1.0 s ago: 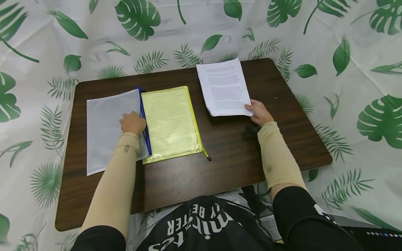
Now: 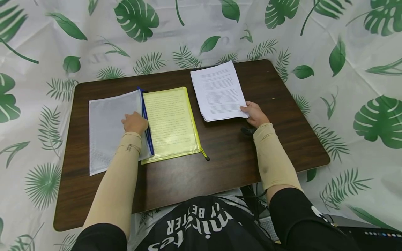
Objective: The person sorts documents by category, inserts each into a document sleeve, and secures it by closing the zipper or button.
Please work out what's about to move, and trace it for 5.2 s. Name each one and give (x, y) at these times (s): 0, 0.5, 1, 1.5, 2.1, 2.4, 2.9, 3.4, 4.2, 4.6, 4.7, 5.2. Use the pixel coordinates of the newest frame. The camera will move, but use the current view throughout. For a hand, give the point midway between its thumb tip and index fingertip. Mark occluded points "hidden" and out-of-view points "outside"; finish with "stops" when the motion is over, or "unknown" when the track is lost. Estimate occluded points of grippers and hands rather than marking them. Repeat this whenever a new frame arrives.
stack of printed white paper: (219, 92) (211, 92) (211, 92) (203, 96) (203, 95) (191, 100) (189, 100) (189, 100) (186, 105) stops
clear document sleeve with blue zipper: (119, 131) (120, 131) (121, 130) (124, 130) (124, 130) (127, 129) (128, 130) (128, 129) stops
left hand: (140, 116) (141, 116) (141, 115) (144, 115) (145, 115) (147, 114) (147, 114) (148, 114) (151, 113) (151, 111) unknown
right hand: (240, 104) (233, 104) (233, 104) (226, 107) (226, 107) (217, 109) (213, 110) (213, 110) (211, 112) stops

